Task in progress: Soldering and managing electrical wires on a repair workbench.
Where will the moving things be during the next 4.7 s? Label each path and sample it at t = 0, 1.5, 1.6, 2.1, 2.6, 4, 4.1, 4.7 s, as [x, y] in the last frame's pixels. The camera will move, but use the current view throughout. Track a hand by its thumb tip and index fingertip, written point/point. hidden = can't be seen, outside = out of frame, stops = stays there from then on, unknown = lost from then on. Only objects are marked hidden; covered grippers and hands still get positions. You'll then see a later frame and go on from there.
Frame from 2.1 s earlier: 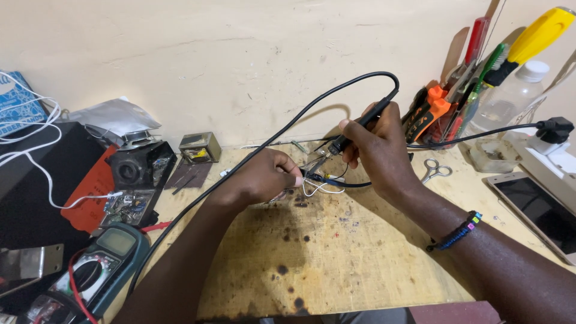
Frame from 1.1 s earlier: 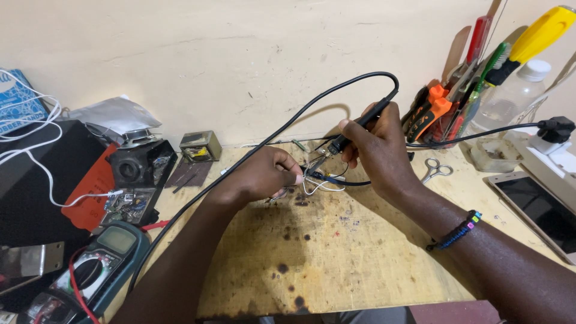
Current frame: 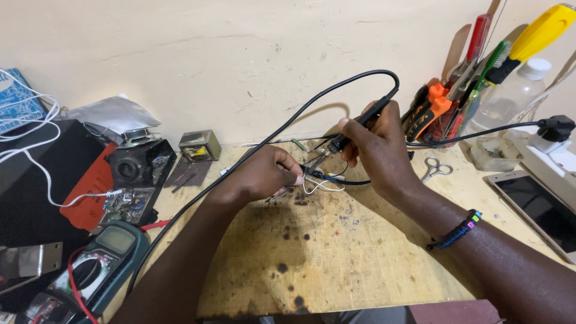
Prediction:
black soldering iron: [349, 135] [345, 120] [319, 114] [211, 121] [204, 126] [205, 137] [206, 137] [235, 110]
bundle of silver solder wire: [278, 193] [201, 163] [182, 174] [174, 168] [181, 175] [197, 178] [197, 178] hidden
white earbud with wire: [319, 184] [291, 182] stops
left hand: [294, 177]/[302, 175] [211, 152]/[217, 126] [194, 157]/[198, 151] [172, 164]/[175, 159] [171, 153]/[174, 167] [184, 164]/[179, 167] [184, 165]/[179, 168] [192, 149]/[193, 157]
right hand: [345, 119]/[361, 114] [337, 109]/[359, 99] [312, 102]/[335, 89] [193, 128]/[210, 113] [185, 133]/[202, 115] [198, 136]/[208, 126] [198, 134]/[208, 124] [223, 112]/[241, 95]

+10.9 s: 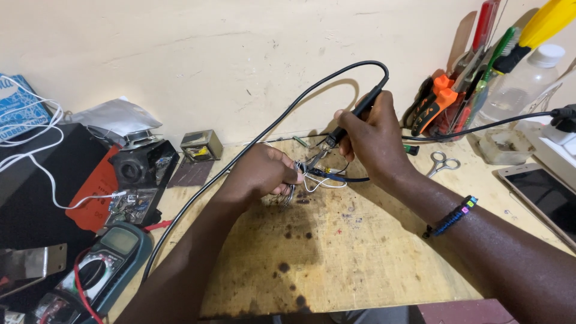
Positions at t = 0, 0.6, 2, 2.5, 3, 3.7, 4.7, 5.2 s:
black soldering iron: [346, 128] [346, 127] [351, 119] [344, 60] [148, 79] [100, 162] [121, 184] [121, 184]
bundle of silver solder wire: [290, 192] [289, 191] [289, 192] [297, 217] [306, 204] hidden [260, 213] [280, 207]
dark blue neckband earphones with circuit board: [335, 177] [335, 177] [335, 177] [335, 177] [335, 177] [335, 177] [335, 177] [305, 177]
white earbud with wire: [320, 184] [320, 183] [319, 184] [299, 186] stops
left hand: [297, 179]/[297, 180] [297, 179]/[297, 178] [295, 177]/[296, 178] [308, 204]/[315, 202] [316, 227]/[328, 218] [275, 214]/[283, 207] [272, 200]/[278, 200] [274, 172]/[271, 175]
right hand: [341, 114]/[353, 107] [342, 114]/[353, 106] [347, 105]/[361, 96] [327, 42]/[362, 39] [115, 78]/[132, 57] [77, 164]/[64, 149] [265, 112]/[260, 95] [315, 176]/[316, 170]

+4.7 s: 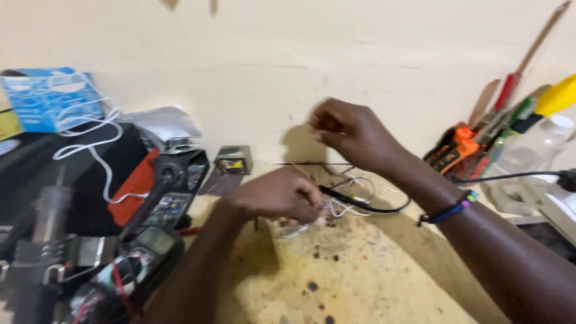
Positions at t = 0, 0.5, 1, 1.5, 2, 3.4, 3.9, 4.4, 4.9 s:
bundle of silver solder wire: [293, 231] [310, 227] stops
dark blue neckband earphones with circuit board: [364, 206] [350, 202] [388, 190] [391, 184] [384, 173] [385, 172] [385, 172] [387, 179] [388, 181]
white earbud with wire: [342, 209] [342, 209] [354, 191] [359, 186] [358, 186] [361, 185] stops
left hand: [316, 220]/[319, 221] [314, 193]/[308, 196] [345, 156]/[350, 157] [364, 164]/[362, 151] [370, 154]/[372, 141] [361, 155]/[363, 149] [357, 153]/[358, 144] stops
right hand: [314, 138]/[312, 123] [348, 203]/[348, 197] [357, 170]/[360, 177] [359, 160]/[362, 165] [367, 150]/[362, 153] [371, 147]/[364, 149] [370, 147]/[365, 149] [369, 149]/[367, 154] [369, 149]/[369, 155]

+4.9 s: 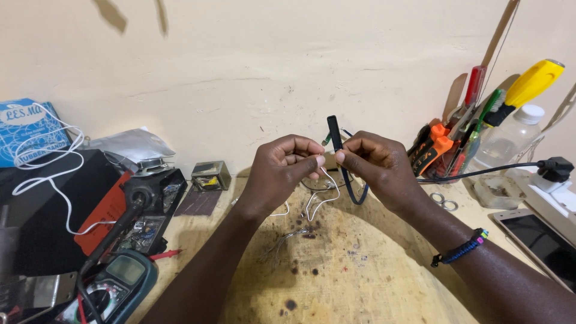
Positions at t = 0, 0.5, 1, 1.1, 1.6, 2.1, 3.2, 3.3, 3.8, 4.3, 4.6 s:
dark blue neckband earphones with circuit board: [349, 189] [350, 190] [350, 190] [350, 190] [344, 186] [328, 165] [351, 212] [353, 217] [349, 223] stops
white earbud with wire: [324, 197] [324, 198] [323, 199] [323, 199] [324, 198] [317, 202] [303, 208] [308, 219] stops
left hand: [320, 160]/[321, 150] [321, 162]/[325, 151] [322, 163]/[327, 154] [321, 161]/[327, 154] [313, 155]/[320, 158] [313, 163]/[318, 157] [305, 160]/[308, 160] [301, 152]/[307, 155] [305, 151]/[317, 148] [310, 158]/[313, 134] [310, 158]/[315, 137]
right hand: [337, 155]/[338, 161] [337, 157]/[339, 163] [336, 157]/[337, 164] [336, 158]/[337, 165] [333, 171]/[337, 169] [331, 174]/[334, 170] [337, 142]/[337, 137] [344, 138]/[343, 135] [327, 159]/[324, 154] [323, 172]/[322, 166] [322, 170]/[321, 164]

